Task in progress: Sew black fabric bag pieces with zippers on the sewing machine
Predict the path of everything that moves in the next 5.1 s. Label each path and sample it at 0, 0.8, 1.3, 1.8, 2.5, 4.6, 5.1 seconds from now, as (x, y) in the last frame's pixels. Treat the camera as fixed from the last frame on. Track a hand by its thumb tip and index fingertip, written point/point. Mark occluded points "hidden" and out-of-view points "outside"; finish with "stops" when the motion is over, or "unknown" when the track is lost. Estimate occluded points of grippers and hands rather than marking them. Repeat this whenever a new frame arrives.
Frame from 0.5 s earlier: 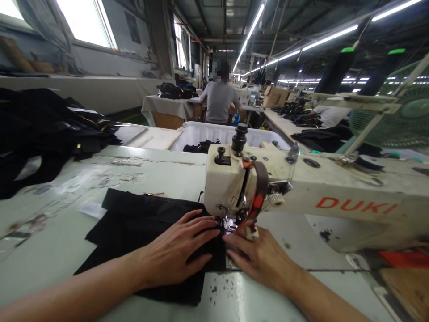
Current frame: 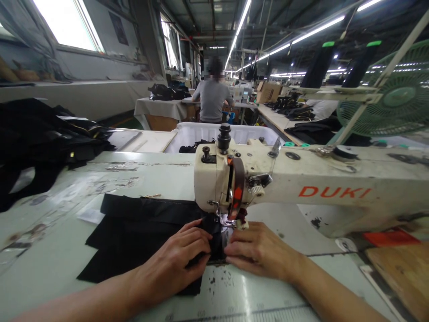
black fabric bag piece with zipper: (151, 235) (150, 236) (152, 235) (153, 237) (153, 235) (149, 219) (150, 219)
left hand: (209, 254)/(215, 259) (216, 262)/(222, 265) (214, 260)/(221, 265) (213, 263)/(218, 268) (214, 261)/(217, 268) (209, 236)/(216, 232) (209, 241)/(216, 248)
right hand: (227, 261)/(227, 257) (228, 276)/(223, 267) (226, 279)/(221, 267) (227, 282)/(220, 270) (234, 262)/(220, 255) unknown

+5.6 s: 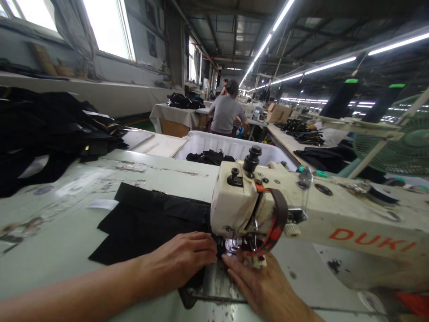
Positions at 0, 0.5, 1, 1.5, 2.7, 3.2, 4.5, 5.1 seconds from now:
black fabric bag piece with zipper: (158, 225) (160, 214) (165, 221) (195, 303) outside (188, 318) (188, 321) (189, 321)
left hand: (214, 260)/(224, 265) (214, 242)/(222, 250) (193, 224)/(204, 205) (180, 281)/(196, 279) (213, 272)/(231, 266) (221, 269)/(224, 273) (227, 264)/(229, 275) (207, 291)/(231, 288)
right hand: (233, 267)/(224, 256) (229, 263)/(221, 251) (231, 267)/(224, 260) (242, 302)/(236, 300) outside/(221, 308) outside/(220, 311) outside/(224, 320) outside/(221, 310)

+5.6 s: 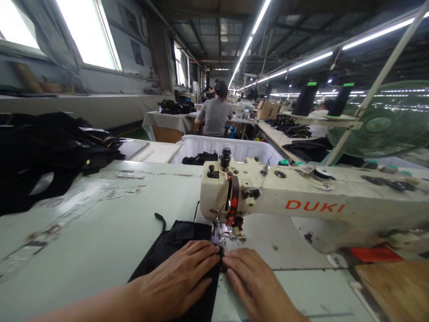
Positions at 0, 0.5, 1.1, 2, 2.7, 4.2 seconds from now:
black fabric bag piece with zipper: (182, 268) (178, 250) (182, 247) outside outside (180, 316)
left hand: (208, 278)/(226, 259) (211, 253)/(219, 242) (211, 254)/(220, 237) (190, 295)/(215, 275) outside outside
right hand: (230, 274)/(218, 264) (222, 252)/(215, 234) (224, 253)/(216, 236) (237, 288)/(233, 290) outside outside

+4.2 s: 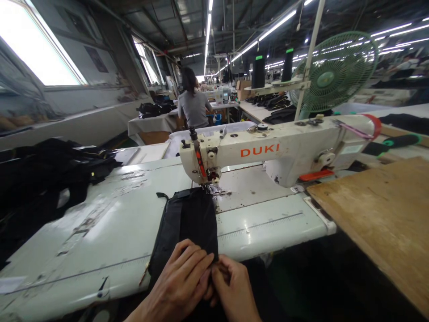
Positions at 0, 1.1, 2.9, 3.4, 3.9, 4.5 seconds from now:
black fabric bag piece with zipper: (188, 233) (194, 227) (182, 196) (180, 193) (182, 189) (178, 186)
left hand: (206, 267)/(215, 258) (181, 221)/(197, 214) (200, 215)/(207, 199) (198, 205)/(207, 204) (198, 205)/(210, 200) (190, 192)/(196, 181)
right hand: (207, 263)/(206, 274) (208, 253)/(206, 257) (209, 210)/(206, 219) (209, 206)/(204, 208) (223, 202)/(206, 200) (223, 200)/(210, 197)

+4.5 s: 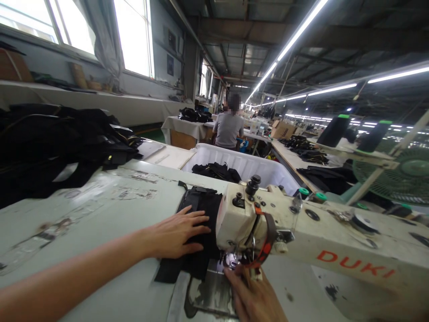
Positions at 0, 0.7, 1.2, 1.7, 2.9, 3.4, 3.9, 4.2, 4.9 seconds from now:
black fabric bag piece with zipper: (191, 231) (165, 279) (167, 278) (173, 281) (174, 287) (168, 274) (169, 269) (169, 270) (161, 282)
left hand: (202, 250)/(217, 236) outside/(204, 317) (200, 297)/(196, 301) (205, 295)/(201, 304) outside/(225, 305) outside/(242, 311) outside/(246, 307) outside/(254, 311) outside/(243, 301)
right hand: (242, 287)/(225, 270) outside outside/(227, 309) outside outside outside/(210, 313) outside/(204, 321) outside (246, 315)/(234, 292)

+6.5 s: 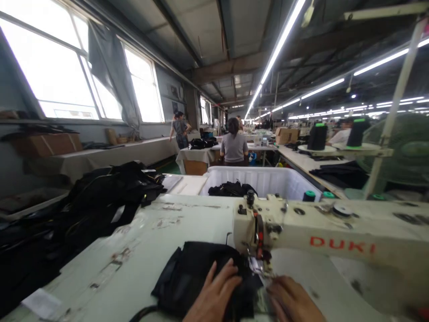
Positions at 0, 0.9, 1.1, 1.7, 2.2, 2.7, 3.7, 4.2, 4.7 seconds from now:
black fabric bag piece with zipper: (198, 273) (209, 278) (208, 279) (211, 276) (208, 273) (210, 284) (205, 280) stops
left hand: (237, 311)/(242, 280) outside/(242, 305) outside/(244, 319) (232, 316)/(240, 306) (232, 319)/(243, 315) outside outside unknown
right hand: (275, 298)/(266, 292) (257, 319)/(251, 307) (256, 321)/(249, 311) (238, 317)/(240, 317) (244, 311)/(244, 311) outside (257, 321)/(260, 318) (255, 317)/outside (250, 320)/outside

